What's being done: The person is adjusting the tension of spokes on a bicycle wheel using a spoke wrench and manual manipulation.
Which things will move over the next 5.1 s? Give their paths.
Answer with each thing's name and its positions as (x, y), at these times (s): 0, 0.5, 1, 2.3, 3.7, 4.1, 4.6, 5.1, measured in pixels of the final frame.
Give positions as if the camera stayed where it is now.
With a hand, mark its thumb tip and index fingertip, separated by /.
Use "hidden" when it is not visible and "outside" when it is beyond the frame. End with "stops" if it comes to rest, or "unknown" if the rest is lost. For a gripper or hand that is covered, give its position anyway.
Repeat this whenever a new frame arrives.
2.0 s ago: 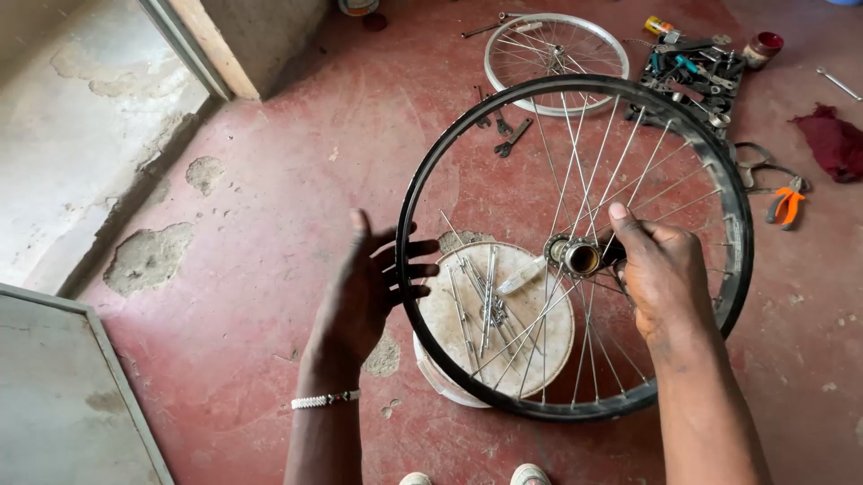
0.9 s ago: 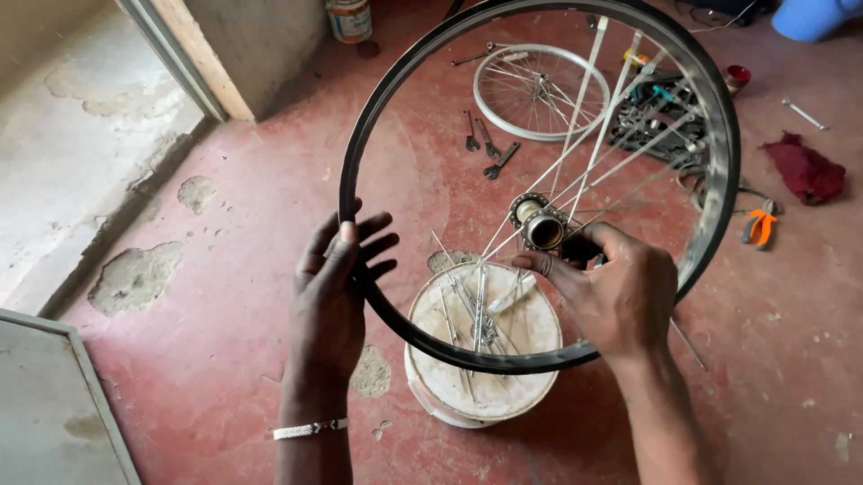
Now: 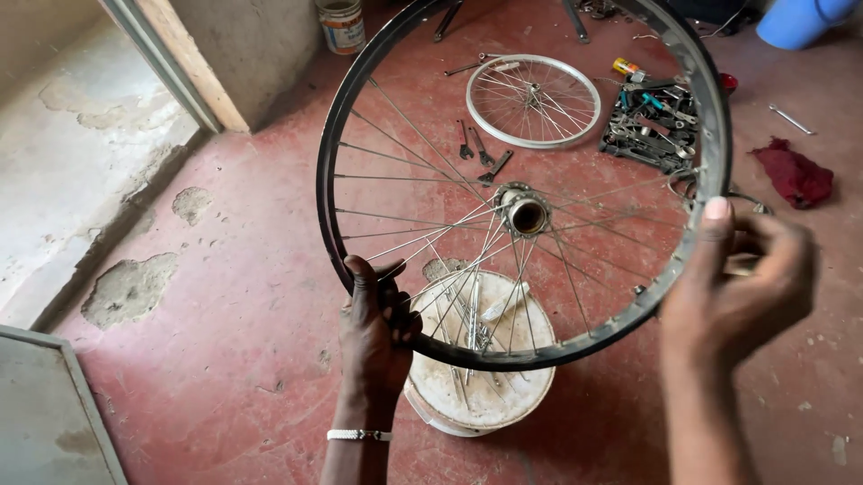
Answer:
black-rimmed bicycle wheel: (522, 195) (556, 194) (541, 202) (542, 211) (497, 269) (547, 331) (573, 350) (567, 331)
round metal spoke wrench: hidden hidden hidden hidden hidden (580, 251) (610, 247) (644, 259)
left hand: (346, 262)/(400, 267) (456, 245)/(346, 202) (569, 265)/(485, 166) (561, 272)/(525, 215) (533, 269)/(491, 267) (574, 341)/(526, 287) (568, 299)/(554, 270) (564, 352)/(519, 275)
right hand: (720, 200)/(733, 225) (786, 232)/(743, 277) (773, 234)/(736, 280) (768, 225)/(730, 262) (696, 232)/(689, 220) (552, 234)/(561, 260) (593, 234)/(588, 243) (636, 235)/(628, 249)

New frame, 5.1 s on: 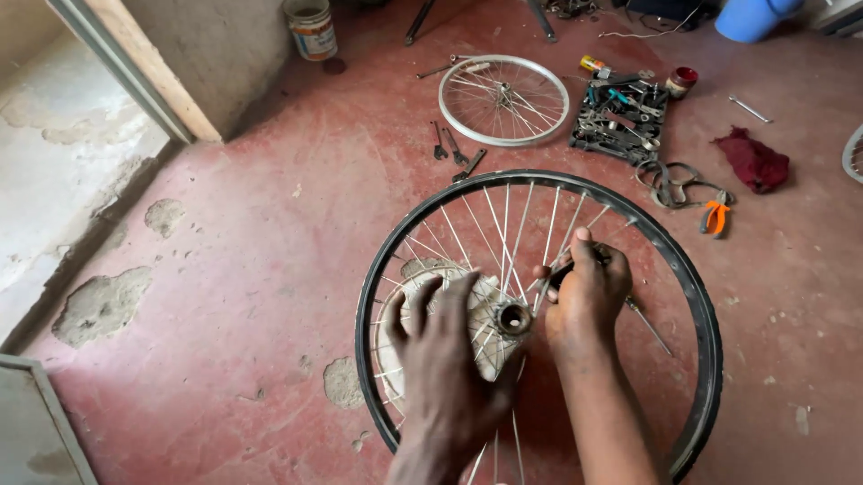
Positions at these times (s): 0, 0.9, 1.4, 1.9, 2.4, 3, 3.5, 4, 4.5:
black-rimmed bicycle wheel: (526, 326) (508, 329) (518, 331) (516, 334) (519, 331) (516, 327) (514, 327) (520, 328) (522, 330)
round metal spoke wrench: (599, 255) (577, 218) (570, 220) (581, 232) (574, 215) (565, 215) (559, 220) (568, 216) (578, 216)
left hand: (521, 346)/(476, 273) (516, 342)/(498, 275) (523, 341)/(513, 280) (533, 343)/(525, 288) (530, 345)/(523, 284) (532, 341)/(518, 281) (527, 336)/(517, 280) (530, 340)/(523, 283) (537, 344)/(526, 284)
right hand: (590, 233)/(584, 246) (573, 230)/(569, 205) (584, 227)/(571, 217) (587, 224)/(599, 222) (595, 218)/(580, 214) (581, 221)/(569, 216) (576, 226)/(562, 219) (573, 227)/(571, 215) (571, 229)/(585, 220)

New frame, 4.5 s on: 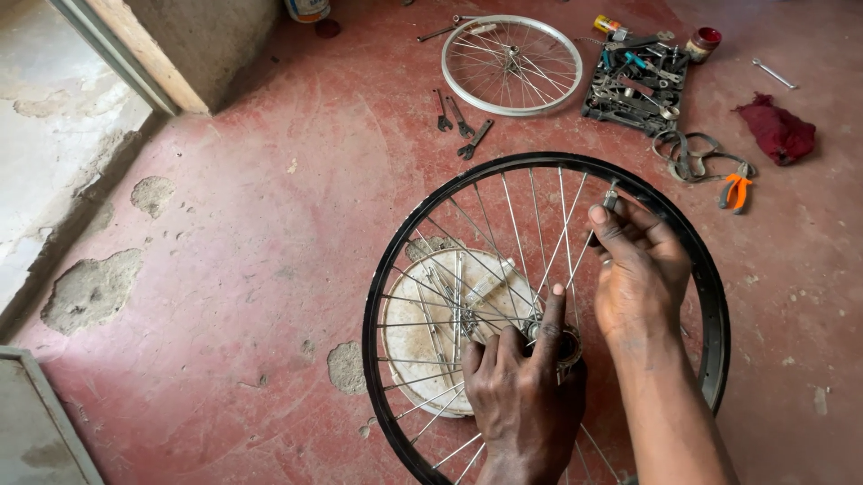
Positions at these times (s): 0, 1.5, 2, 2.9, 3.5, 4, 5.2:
black-rimmed bicycle wheel: (550, 334) (577, 342) (576, 345) (581, 348) (570, 343) stops
round metal spoke wrench: (611, 203) (618, 195) (618, 204) (653, 218) (637, 215) stops
left hand: (567, 349)/(557, 285) (579, 358)/(561, 285) (582, 359)/(564, 290) (587, 360)/(585, 292) (575, 351)/(572, 287) (578, 346)/(576, 289) (579, 344)/(576, 290)
right hand: (603, 218)/(619, 208) (636, 207)/(619, 192) (642, 205)/(631, 213) (632, 238)/(642, 221) (622, 232)/(636, 218) (659, 210)/(646, 219) (656, 209)/(636, 205)

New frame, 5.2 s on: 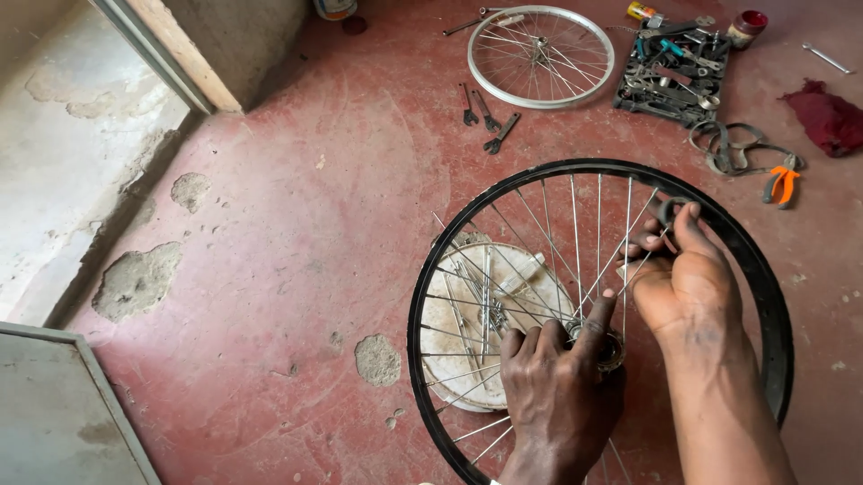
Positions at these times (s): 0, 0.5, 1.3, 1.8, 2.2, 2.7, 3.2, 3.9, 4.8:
right hand: (692, 203)/(671, 199) (690, 213)/(676, 206) (666, 232)/(668, 203) (710, 206)/(679, 211) (685, 214)/(673, 209) (686, 202)/(676, 204) (668, 234)/(668, 215) (698, 209)/(682, 209) (717, 209)/(675, 202)

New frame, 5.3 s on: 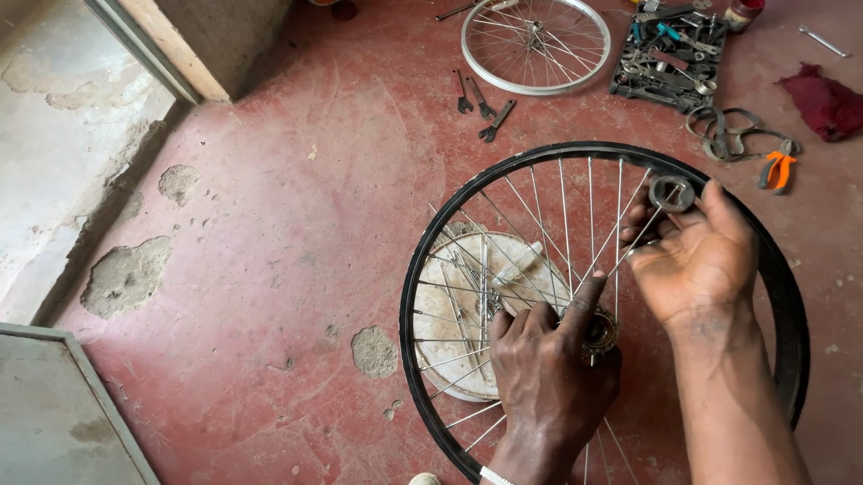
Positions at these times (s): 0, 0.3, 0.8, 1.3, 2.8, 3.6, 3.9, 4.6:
right hand: (716, 185)/(672, 183) (677, 214)/(682, 204) (683, 194)/(675, 192) (675, 207)/(678, 200) (684, 203)/(688, 205) (672, 191)/(673, 184) (675, 187)/(668, 185) (682, 212)/(681, 198)

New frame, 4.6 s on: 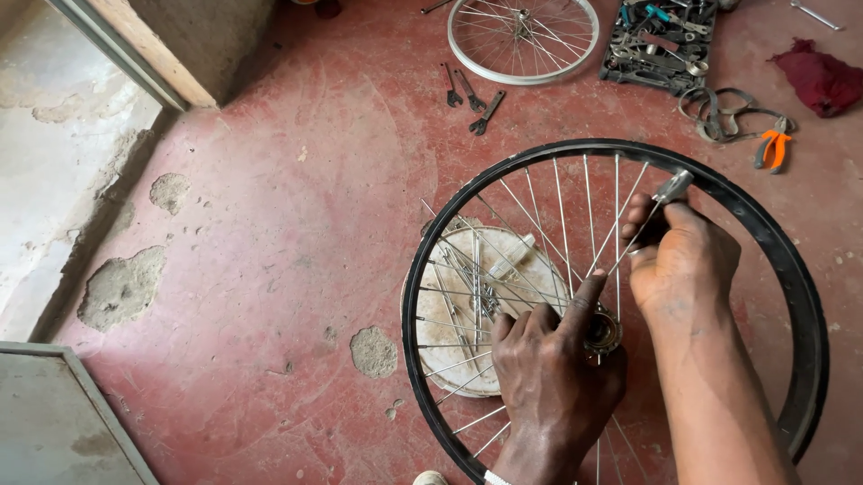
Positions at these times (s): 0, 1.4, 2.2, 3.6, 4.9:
round metal spoke wrench: (673, 187) (679, 189) (654, 184) (654, 182) (657, 191)
left hand: (603, 340)/(597, 267) (602, 348)/(574, 254) (593, 344)/(567, 259) (588, 340)/(551, 249) (597, 334)/(566, 286)
right hand: (670, 205)/(668, 191) (680, 207)/(672, 184) (684, 180)/(665, 186) (682, 183)/(665, 188) (665, 177)/(654, 185)

